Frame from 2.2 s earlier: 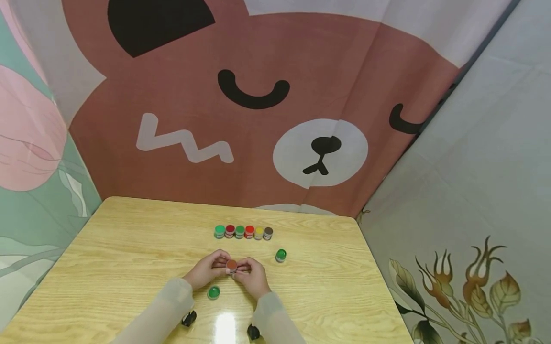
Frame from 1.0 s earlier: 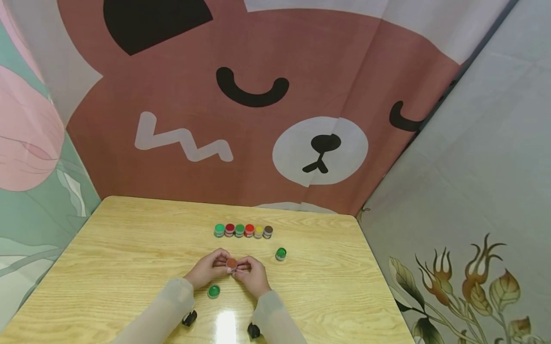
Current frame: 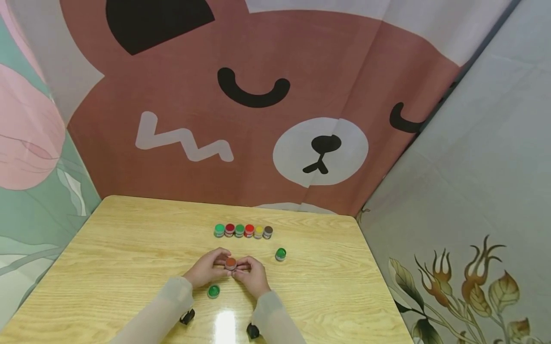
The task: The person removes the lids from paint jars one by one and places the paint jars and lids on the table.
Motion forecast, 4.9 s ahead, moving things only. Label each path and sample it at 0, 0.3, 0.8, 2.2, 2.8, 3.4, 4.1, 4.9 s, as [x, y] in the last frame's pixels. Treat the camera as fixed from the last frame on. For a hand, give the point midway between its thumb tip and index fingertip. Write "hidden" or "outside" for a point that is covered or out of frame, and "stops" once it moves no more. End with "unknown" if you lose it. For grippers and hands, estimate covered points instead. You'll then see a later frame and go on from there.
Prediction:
brown paint jar: [231, 267] [231, 267] [232, 268] [235, 263] [261, 254] [267, 254] stops
brown paint jar lid: [231, 262] [231, 262] [232, 262] [211, 259] [189, 275] [189, 288] [192, 286] [201, 290]
left hand: [233, 264] [233, 262] [238, 266] [220, 260] [200, 275] [200, 292] stops
right hand: [235, 270] [234, 270] [233, 269] [236, 266] [261, 256] [267, 256] stops

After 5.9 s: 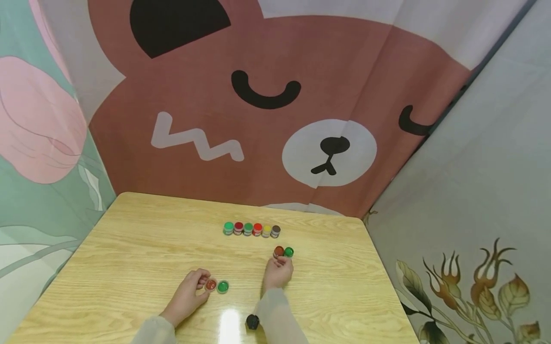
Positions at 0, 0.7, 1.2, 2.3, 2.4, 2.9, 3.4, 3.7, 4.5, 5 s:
light green paint jar: [228, 230] [228, 230] [228, 230] [229, 233] [229, 237] [234, 253] [234, 263] stops
light green paint jar lid: [228, 226] [228, 226] [228, 226] [229, 229] [229, 233] [234, 248] [234, 258] stops
left hand: [212, 287] [213, 264] [218, 241] [223, 233] [224, 235] [231, 252] [231, 262] [231, 264] [234, 258] [234, 258]
right hand: [275, 259] [245, 251] [239, 242] [233, 240] [235, 241] [240, 253] [239, 263] stops

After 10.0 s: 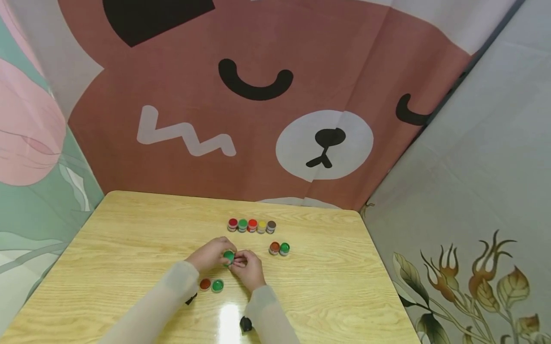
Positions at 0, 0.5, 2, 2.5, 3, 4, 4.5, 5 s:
light green paint jar: [229, 261] [230, 261] [229, 261] [229, 257] [244, 252] [261, 251] stops
light green paint jar lid: [228, 255] [229, 255] [227, 253] [210, 253] [191, 265] [189, 283] stops
left hand: [236, 258] [235, 260] [229, 250] [215, 252] [196, 266] [190, 285] stops
right hand: [233, 263] [232, 263] [231, 262] [231, 262] [245, 256] [261, 255] stops

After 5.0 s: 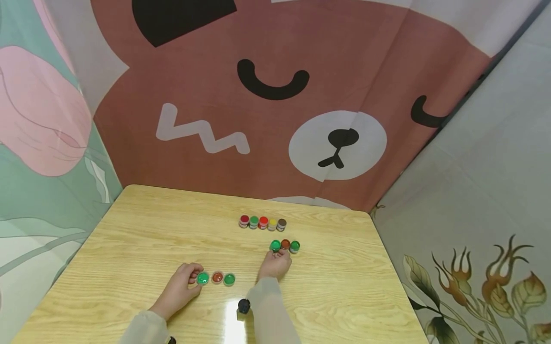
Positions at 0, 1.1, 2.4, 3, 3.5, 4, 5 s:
dark red paint jar: [244, 221] [244, 221] [244, 221] [244, 221] [242, 224] [242, 239] [240, 250]
left hand: [203, 280] [205, 278] [231, 233] [236, 224] [235, 225] [238, 241] [238, 252]
right hand: [275, 251] [275, 253] [249, 236] [246, 231] [247, 233] [248, 244] [243, 255]

